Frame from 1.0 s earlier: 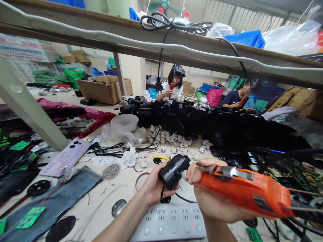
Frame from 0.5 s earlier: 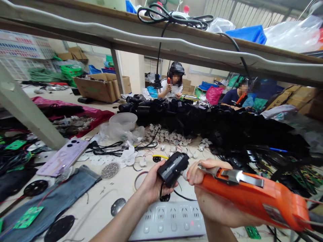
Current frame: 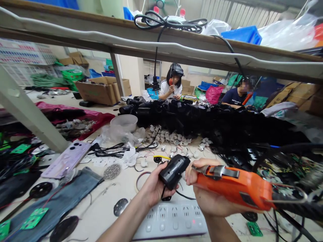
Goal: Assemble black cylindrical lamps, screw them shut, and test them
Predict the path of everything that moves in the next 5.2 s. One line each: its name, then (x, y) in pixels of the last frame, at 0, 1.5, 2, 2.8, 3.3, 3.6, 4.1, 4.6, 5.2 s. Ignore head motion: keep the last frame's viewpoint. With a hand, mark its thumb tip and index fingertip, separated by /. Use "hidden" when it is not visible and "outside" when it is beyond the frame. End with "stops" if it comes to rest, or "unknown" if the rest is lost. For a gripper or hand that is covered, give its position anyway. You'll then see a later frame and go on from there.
black cylindrical lamp with cord: (174, 171) (177, 171) (160, 135) (124, 163) outside outside outside outside outside
orange electric screwdriver: (230, 185) (237, 148) (242, 155) stops
left hand: (167, 164)/(175, 172) (179, 174)/(174, 166) (154, 134)/(155, 136) (124, 175)/(124, 153) outside/(158, 235) outside outside outside outside
right hand: (264, 202)/(201, 166) (225, 160)/(228, 157) (169, 177)/(163, 164) (185, 172)/(180, 170) (202, 225)/(198, 233) (207, 213)/(203, 206) (201, 207)/(196, 214) (198, 209)/(193, 210) (198, 210)/(195, 213)

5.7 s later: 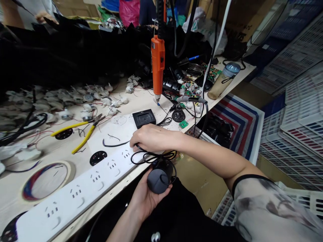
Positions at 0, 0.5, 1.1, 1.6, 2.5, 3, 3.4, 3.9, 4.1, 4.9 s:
black cylindrical lamp with cord: (160, 178) (160, 179) (159, 181) (150, 215) (81, 141) (89, 137) (107, 131) (114, 127) (117, 133) (119, 131)
orange electric screwdriver: (158, 66) (158, 66) (158, 66) (158, 66) (158, 66) (158, 66) (153, 69) (123, 70) (120, 72) (113, 87)
right hand: (137, 145)/(135, 150) (138, 144)/(135, 150) (137, 145)/(134, 148) (140, 144)/(135, 150) (149, 141)/(136, 141) (93, 109)/(85, 112) (150, 66)/(167, 59) (118, 63)/(118, 76) (138, 52)/(100, 70) (124, 81)/(92, 92)

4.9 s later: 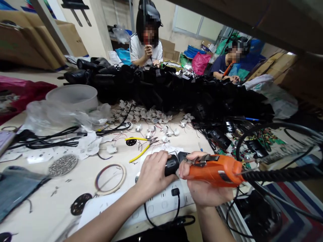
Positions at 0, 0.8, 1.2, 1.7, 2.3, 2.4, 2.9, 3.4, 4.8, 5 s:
black cylindrical lamp with cord: (169, 165) (170, 164) (171, 165) (170, 166) (168, 168) (163, 169) (156, 173) (155, 172) (162, 167) (159, 162)
orange electric screwdriver: (212, 170) (207, 170) (220, 153) (195, 150) (219, 159) (215, 161) (171, 151) (168, 156) (214, 139) (214, 131)
left hand: (174, 172)/(171, 160) (171, 168)/(168, 161) (173, 172)/(168, 159) (171, 171)/(169, 161) (168, 180)/(168, 157) (162, 183)/(161, 155) (158, 184)/(154, 160) (158, 183)/(155, 165) (159, 183)/(156, 163) (157, 181)/(148, 161)
right hand: (228, 179)/(191, 160) (226, 182)/(187, 162) (250, 175)/(199, 144) (212, 156)/(181, 143) (244, 181)/(191, 147) (244, 186)/(186, 150) (191, 156)/(160, 146) (195, 165)/(159, 150) (230, 146)/(205, 131) (224, 130)/(209, 126)

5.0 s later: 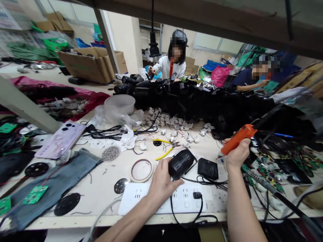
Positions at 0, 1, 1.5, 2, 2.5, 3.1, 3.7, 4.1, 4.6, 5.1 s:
orange electric screwdriver: (237, 140) (246, 141) stops
black curved half-shell lamp cover: hidden (178, 162) (178, 161) (179, 161) (179, 162) (178, 160) (203, 143) (202, 148) stops
right hand: (248, 140)/(231, 135) (175, 176)/(181, 149) (174, 172)/(181, 149) (174, 171)/(181, 150) (176, 173)/(182, 151) (173, 172)/(180, 149) (199, 147)/(206, 136) (197, 149)/(204, 141) (186, 168)/(187, 159) (187, 164)/(190, 154)

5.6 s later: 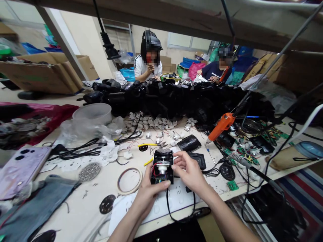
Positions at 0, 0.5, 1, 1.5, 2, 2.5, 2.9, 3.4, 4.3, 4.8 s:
black cylindrical lamp with cord: (163, 167) (159, 168) (156, 167) (156, 167) (158, 168) (160, 171) (160, 171) (160, 172) (156, 171) (158, 170)
left hand: (170, 180)/(160, 161) (158, 189)/(158, 161) (159, 185)/(153, 161) (160, 179)/(157, 163) (161, 178)/(159, 163) (163, 180)/(159, 161) (163, 181)/(159, 162) (157, 179)/(158, 161) (154, 168)/(156, 163) (158, 172)/(157, 159)
right hand: (174, 166)/(173, 157) (177, 179)/(173, 182) (167, 189)/(167, 188) (172, 179)/(171, 185) (180, 158)/(178, 162) (159, 160)/(152, 163) (159, 166)/(154, 165) (162, 163)/(155, 165) (167, 170)/(152, 172) (158, 165)/(152, 165)

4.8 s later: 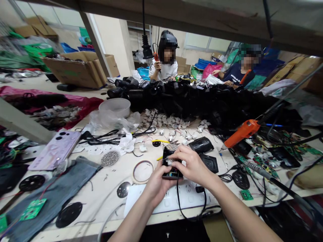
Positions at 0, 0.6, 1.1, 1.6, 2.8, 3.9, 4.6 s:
black cylindrical lamp with cord: (172, 165) (172, 169) (172, 167) (172, 168) (172, 169) (171, 172) (174, 177)
left hand: (172, 167)/(171, 155) (161, 156)/(175, 158) (164, 157)/(175, 159) (165, 157)/(175, 160) (169, 156)/(175, 163) (164, 157)/(175, 165) (165, 162)/(177, 167)
right hand: (173, 161)/(167, 160) (175, 161)/(171, 162) (183, 152)/(175, 149) (183, 159)/(177, 156) (181, 163)/(177, 168) (185, 164)/(176, 166) (188, 167)/(179, 168)

